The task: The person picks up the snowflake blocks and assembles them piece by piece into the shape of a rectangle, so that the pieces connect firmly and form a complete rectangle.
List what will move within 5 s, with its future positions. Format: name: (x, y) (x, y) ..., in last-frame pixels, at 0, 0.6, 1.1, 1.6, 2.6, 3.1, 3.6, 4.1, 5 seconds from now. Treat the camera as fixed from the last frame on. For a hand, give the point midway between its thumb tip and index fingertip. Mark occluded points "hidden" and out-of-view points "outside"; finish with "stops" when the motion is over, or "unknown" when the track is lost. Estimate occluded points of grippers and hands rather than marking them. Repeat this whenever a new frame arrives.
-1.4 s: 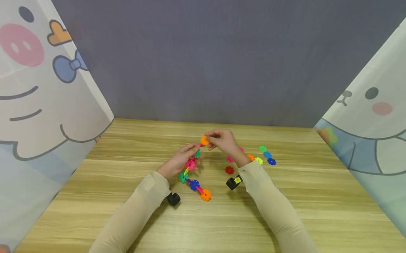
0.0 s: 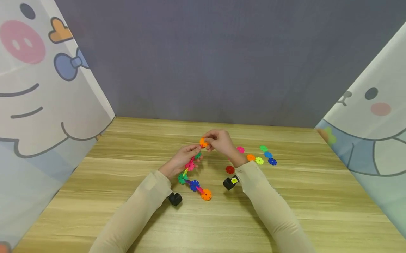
orange snowflake block: (204, 143) (203, 145) (198, 143) (194, 141) (188, 137) (189, 137) (193, 138) (196, 139) (196, 140)
red snowflake block: (230, 169) (230, 169) (230, 169) (230, 170) (224, 163) (214, 150) (208, 143) (205, 139) (203, 140)
left hand: (201, 148) (201, 151) (195, 144) (190, 141) (185, 138) (186, 138) (189, 139) (192, 139) (193, 141)
right hand: (202, 139) (201, 143) (212, 151) (226, 167) (225, 166) (216, 152) (209, 145) (207, 141) (203, 142)

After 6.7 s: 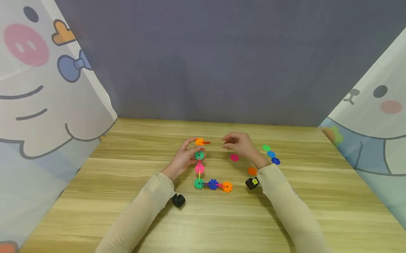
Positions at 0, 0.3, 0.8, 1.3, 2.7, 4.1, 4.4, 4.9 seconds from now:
orange snowflake block: (252, 171) (252, 171) (252, 171) (252, 171) (233, 158) (216, 147) stops
right hand: (223, 145) (234, 151) (248, 171) (253, 175) (233, 156) (217, 143) (215, 143) (214, 145)

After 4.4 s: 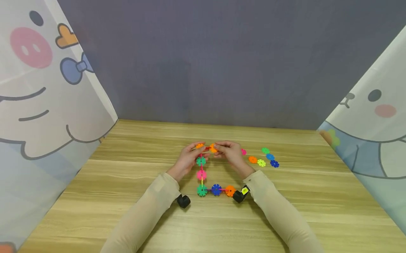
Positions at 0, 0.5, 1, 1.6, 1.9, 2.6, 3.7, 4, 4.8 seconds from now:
pink snowflake block: (233, 160) (233, 160) (233, 160) (233, 160) (233, 160) (234, 160) (224, 150) (222, 147) (219, 146)
right hand: (214, 146) (213, 147) (214, 147) (215, 144) (219, 144) (234, 163) (226, 151) (224, 147) (220, 148)

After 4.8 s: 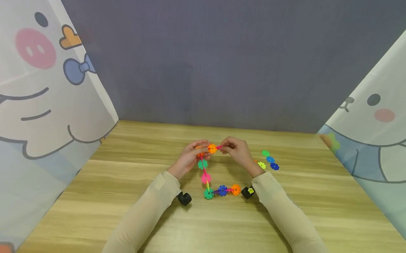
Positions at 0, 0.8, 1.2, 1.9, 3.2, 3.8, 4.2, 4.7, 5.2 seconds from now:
multicolored snowflake block assembly: (206, 179) (206, 179) (207, 181) (201, 179) (198, 185) (199, 187) (201, 185) (210, 182) (212, 182)
orange snowflake block: (199, 150) (199, 149) (197, 151) (194, 154) (183, 162) (183, 165) (184, 164) (190, 165) (191, 165)
orange snowflake block: (213, 149) (212, 149) (211, 151) (205, 148) (195, 156) (193, 158) (193, 157) (197, 155) (198, 155)
pink snowflake block: (219, 148) (219, 147) (217, 149) (210, 146) (200, 152) (198, 152) (198, 148) (200, 147) (202, 147)
pink snowflake block: (243, 154) (243, 154) (243, 154) (243, 154) (241, 156) (241, 158) (236, 156) (222, 148) (210, 144)
left hand: (206, 146) (206, 145) (207, 146) (201, 144) (194, 149) (196, 150) (196, 147) (198, 146) (198, 145)
right hand: (220, 149) (219, 150) (219, 150) (241, 148) (242, 158) (243, 160) (235, 160) (220, 147) (209, 141)

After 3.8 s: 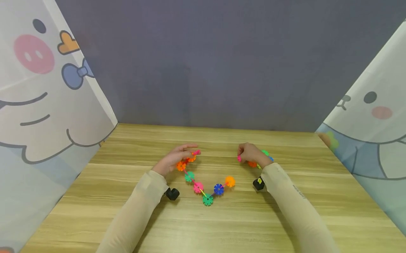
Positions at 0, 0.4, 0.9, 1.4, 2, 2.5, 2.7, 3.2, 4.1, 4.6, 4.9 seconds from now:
multicolored snowflake block assembly: (198, 188) (200, 186) (209, 183) (211, 183) (211, 184) (209, 186) (209, 187) (207, 186) (204, 187) (202, 186) (200, 187)
orange snowflake block: (181, 166) (183, 165) (189, 166) (190, 166) (190, 166) (190, 165) (191, 166) (190, 165) stops
red snowflake block: (187, 162) (187, 161) (192, 161) (193, 161) (194, 160) (194, 160) (195, 161) (194, 159) stops
orange snowflake block: (192, 159) (192, 158) (196, 156) stops
pink snowflake block: (240, 158) (235, 156) (220, 149) (208, 144) (204, 143) stops
left hand: (194, 151) (194, 149) (197, 147) (197, 146) (197, 146) (198, 145) (198, 145) (198, 144) stops
right hand: (241, 161) (233, 160) (219, 147) (207, 142) stops

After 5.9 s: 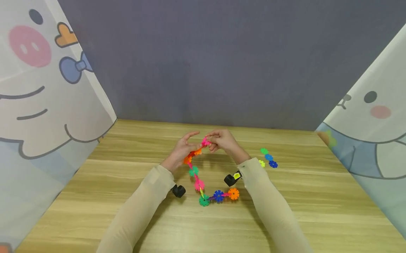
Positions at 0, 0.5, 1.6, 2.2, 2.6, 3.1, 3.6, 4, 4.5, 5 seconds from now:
multicolored snowflake block assembly: (200, 186) (200, 183) (197, 184) (201, 182) (203, 183) (206, 185) (206, 187) (207, 188) (213, 186) (218, 184)
orange snowflake block: (188, 160) (188, 158) (188, 157) (184, 160) (183, 164) (184, 168) (183, 171) (183, 173) (187, 173) (192, 175)
red snowflake block: (192, 155) (192, 153) (192, 153) (189, 155) (187, 157) (187, 161) (186, 164) (186, 166) (189, 167) (193, 168)
orange snowflake block: (198, 152) (198, 149) (198, 150) (194, 151) (192, 153) (191, 156) (190, 159) (189, 161) (190, 161) (194, 162)
pink snowflake block: (203, 146) (203, 145) (203, 145) (197, 145) (194, 147) (193, 150) (192, 152) (192, 154) stops
pink snowflake block: (206, 142) (207, 141) (207, 141) (201, 139) (197, 141) (195, 143) (195, 145) (195, 148) stops
orange snowflake block: hidden hidden hidden (252, 162) (252, 162) (252, 162) (252, 161) (250, 162) (243, 158) (230, 154)
left hand: (198, 139) (200, 137) (201, 138) (195, 138) (194, 142) (194, 144) (193, 147) (192, 149) stops
right hand: (205, 138) (206, 137) (207, 138) (224, 146) (241, 152) (252, 160) (254, 164) (254, 166) (246, 159) (232, 157)

